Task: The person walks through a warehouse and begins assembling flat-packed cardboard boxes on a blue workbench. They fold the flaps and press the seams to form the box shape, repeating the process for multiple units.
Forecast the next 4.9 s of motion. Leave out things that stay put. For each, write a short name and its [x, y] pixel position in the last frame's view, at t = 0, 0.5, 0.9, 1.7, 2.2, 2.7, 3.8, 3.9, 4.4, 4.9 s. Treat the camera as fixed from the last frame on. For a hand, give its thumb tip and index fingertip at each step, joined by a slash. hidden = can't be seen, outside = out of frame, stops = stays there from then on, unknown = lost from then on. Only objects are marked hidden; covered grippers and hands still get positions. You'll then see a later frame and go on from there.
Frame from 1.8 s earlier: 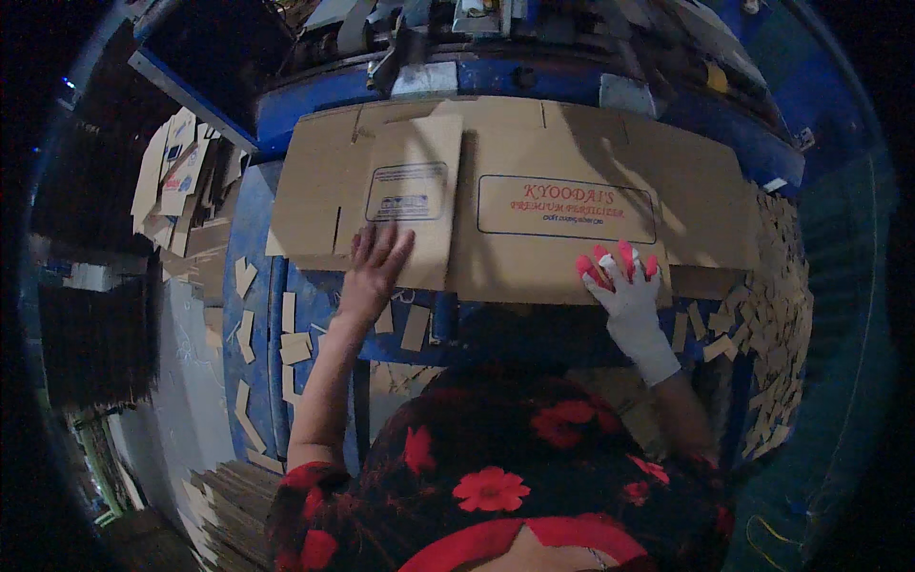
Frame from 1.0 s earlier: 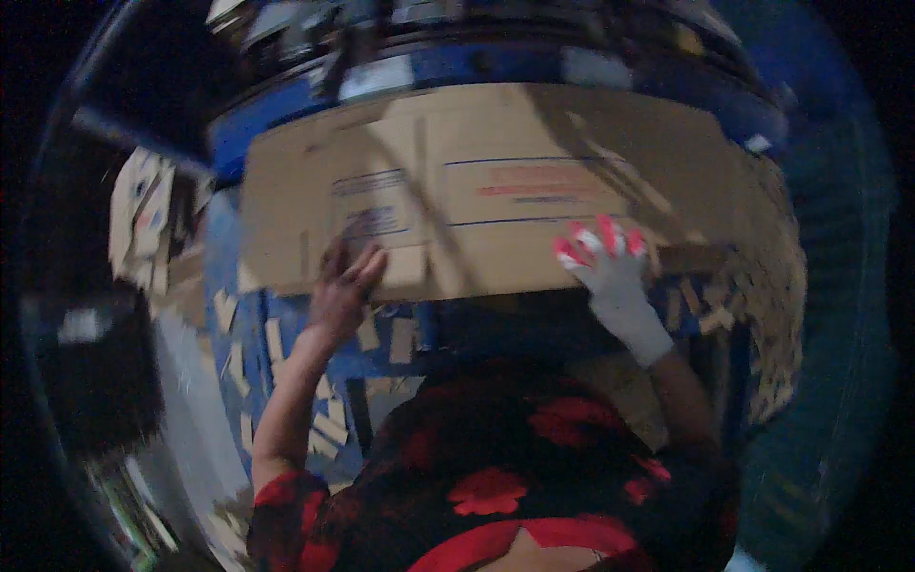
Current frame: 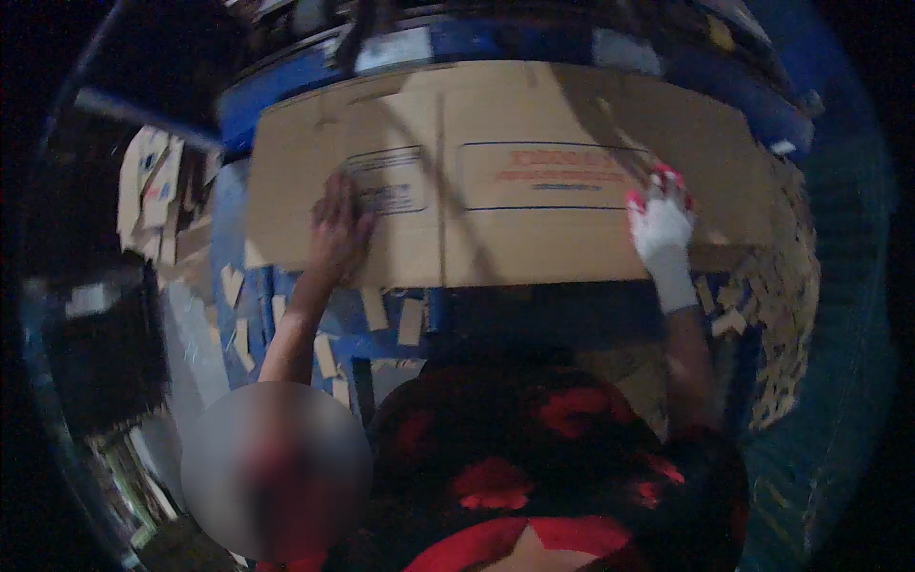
printed brown cardboard box blank: [493, 183] [510, 172] [524, 88] hidden hidden hidden hidden hidden hidden hidden
printed brown cardboard box blank: [283, 186] [283, 186] [283, 186] [283, 186] [504, 171] [551, 168] [499, 179] [497, 154] [490, 45] hidden
left hand: [370, 219]/[347, 181] [365, 249]/[373, 206] [384, 159]/[388, 116] [346, 142]/[330, 119] [289, 249]/[261, 245] [246, 244]/[242, 230] [389, 251]/[408, 215] [382, 223]/[398, 188] [394, 106]/[405, 72] [337, 157]/[321, 134]
right hand: [630, 202]/[653, 173] [623, 279]/[611, 254] [629, 182]/[614, 155] [670, 106]/[675, 77] [724, 271]/[744, 270] [718, 250]/[740, 241] [629, 258]/[608, 235] [628, 226]/[605, 201] [618, 100]/[586, 73] [653, 78]/[653, 50]

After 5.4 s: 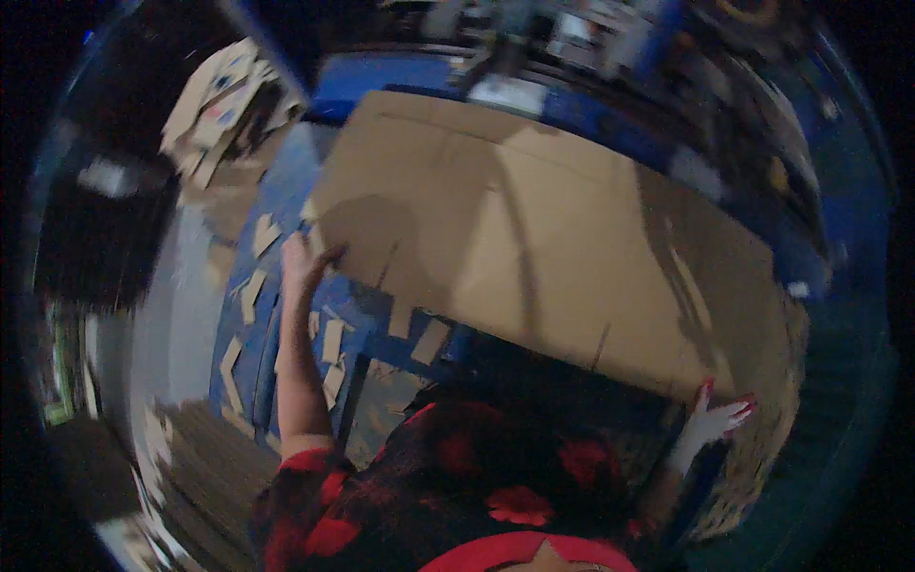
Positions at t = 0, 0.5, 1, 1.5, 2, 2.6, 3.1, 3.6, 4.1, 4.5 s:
printed brown cardboard box blank: [558, 250] [590, 264] [555, 261] [597, 209] [599, 115] hidden hidden hidden hidden hidden
printed brown cardboard box blank: hidden hidden [369, 169] [369, 169] [369, 169] [531, 223] [562, 233] [587, 257] [549, 268] [553, 267]
left hand: [345, 245]/[321, 242] [373, 253]/[360, 224] [433, 283]/[463, 258] [446, 220]/[468, 186] [496, 127]/[513, 105] [339, 213]/[314, 195] [313, 210]/[303, 201] [303, 220]/[309, 202] [429, 293]/[455, 260] [441, 298]/[470, 273]
right hand: [706, 384]/[734, 384] [658, 378]/[673, 357] [631, 373]/[620, 348] [650, 306]/[641, 280] [673, 203]/[662, 176] [720, 306]/[742, 289] [715, 358]/[715, 350] [741, 363]/[748, 352] [636, 370]/[626, 335] [633, 361]/[623, 335]

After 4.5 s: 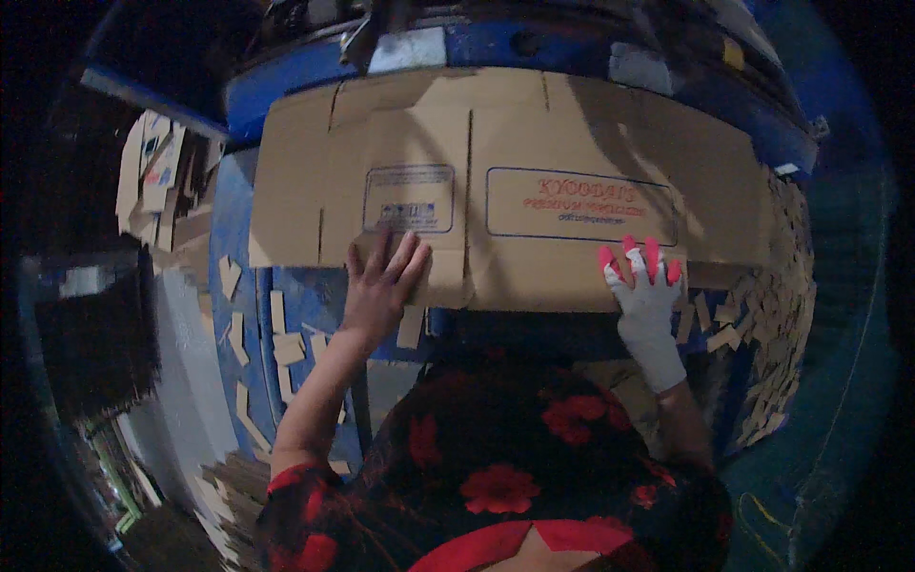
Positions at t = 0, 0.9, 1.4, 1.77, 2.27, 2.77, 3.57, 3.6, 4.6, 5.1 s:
printed brown cardboard box blank: [515, 207] [508, 22] hidden hidden hidden hidden hidden hidden hidden hidden
printed brown cardboard box blank: [300, 179] [300, 179] [477, 160] [499, 185] [564, 185] [501, 165] [509, 112] [510, 108] hidden hidden
printed brown cardboard box blank: hidden hidden hidden hidden hidden [510, 234] [510, 234] [510, 234] [561, 211] [596, 240]
left hand: [401, 280]/[421, 245] [407, 51]/[416, 16] [291, 215]/[263, 207] [282, 247]/[249, 247] [241, 245]/[232, 235] [384, 234]/[398, 192] [384, 159]/[393, 127] [384, 154]/[393, 124] [263, 246]/[249, 242] [261, 259]/[237, 238]
right hand: [626, 289]/[607, 263] [615, 56]/[586, 26] [689, 190]/[707, 162] [710, 276]/[741, 265] [723, 285]/[761, 276] [629, 251]/[617, 235] [621, 183]/[601, 160] [620, 177]/[598, 155] [669, 262]/[706, 240] [732, 315]/[756, 308]

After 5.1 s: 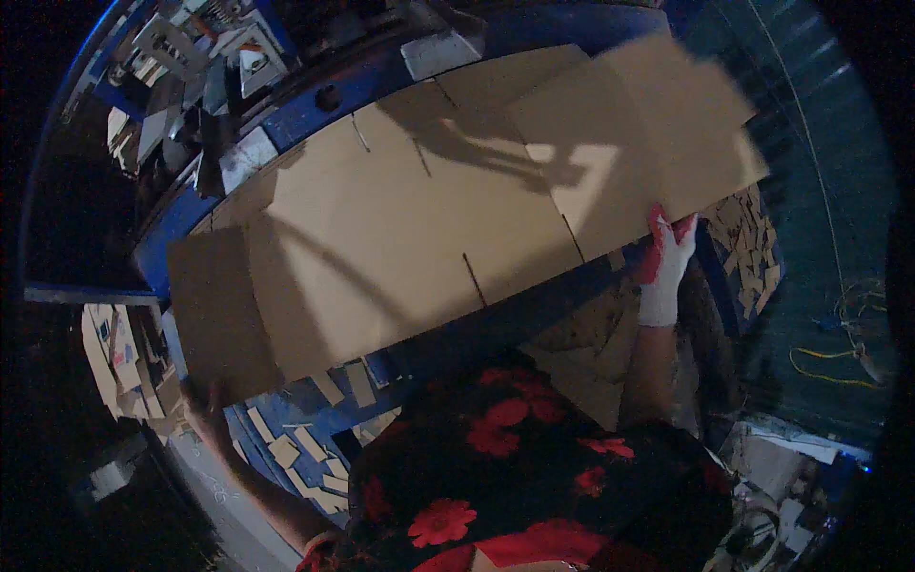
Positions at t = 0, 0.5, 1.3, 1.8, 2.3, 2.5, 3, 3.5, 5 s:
printed brown cardboard box blank: [457, 226] [373, 222] [355, 140] [322, 87] hidden hidden hidden hidden hidden
left hand: [222, 381]/[198, 373] [321, 317]/[324, 278] [278, 241]/[278, 211] [265, 152]/[257, 118] [172, 221]/[161, 207] [58, 246]/[47, 249] unknown
right hand: [651, 213]/[675, 191] [510, 242]/[473, 239] [468, 168]/[440, 160] [432, 71]/[397, 65] [478, 109]/[463, 84] [500, 171]/[500, 137] [512, 190]/[515, 157] [493, 192]/[503, 156] [547, 230]/[539, 187]

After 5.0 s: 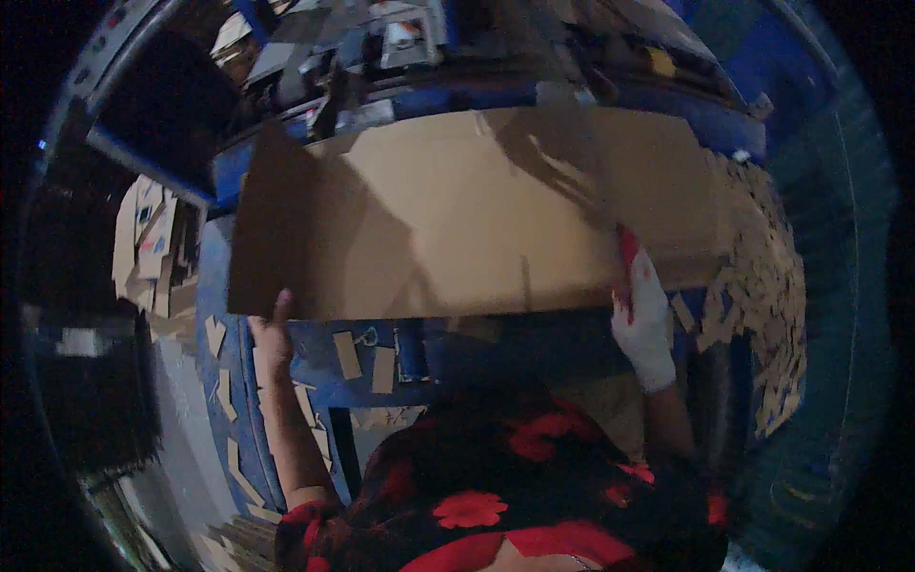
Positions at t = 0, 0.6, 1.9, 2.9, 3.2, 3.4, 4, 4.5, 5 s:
printed brown cardboard box blank: [479, 217] [478, 141] hidden hidden hidden hidden hidden hidden hidden
printed brown cardboard box blank: hidden [480, 237] [513, 237] [461, 80] [453, 37] hidden hidden hidden hidden
printed brown cardboard box blank: hidden hidden hidden [469, 203] [469, 203] [469, 203] [520, 236] [478, 221] [464, 108]
left hand: [284, 292]/[263, 272] [370, 183]/[362, 141] [253, 308]/[225, 307] [369, 124]/[369, 91] [386, 109]/[389, 86] [286, 231]/[270, 221] [257, 298]/[227, 295] [352, 272]/[350, 232] [369, 149]/[378, 119]
right hand: [615, 295]/[624, 255] [575, 177]/[548, 160] [696, 292]/[704, 279] [562, 121]/[537, 98] [572, 87]/[570, 70] [629, 178]/[640, 150] [695, 297]/[707, 286] [587, 283]/[560, 265] [566, 150]/[535, 131]

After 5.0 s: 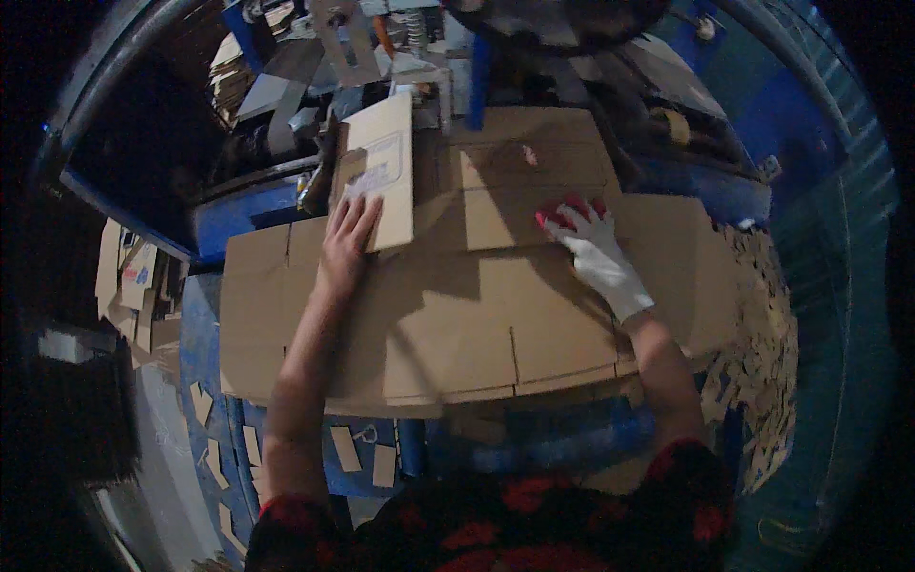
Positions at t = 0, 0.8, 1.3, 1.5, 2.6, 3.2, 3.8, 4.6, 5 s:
printed brown cardboard box blank: [479, 315] [477, 316] [519, 324] [516, 327] [481, 242] hidden hidden hidden hidden
printed brown cardboard box blank: hidden hidden hidden hidden [481, 367] [481, 367] [520, 339] [460, 343] [463, 346]
left hand: [364, 228]/[376, 195] [258, 376]/[235, 370] [218, 371]/[186, 360] [223, 370]/[215, 350] [349, 304]/[356, 269] [318, 246]/[315, 217] [237, 374]/[211, 363] [240, 384]/[233, 368] [331, 410]/[331, 375]
right hand: [580, 240]/[550, 218] [643, 363]/[669, 332] [684, 378]/[712, 359] [677, 385]/[717, 359] [595, 311]/[560, 288] [596, 212]/[599, 181] [692, 395]/[730, 398] [613, 410]/[620, 375] [609, 405]/[584, 383]

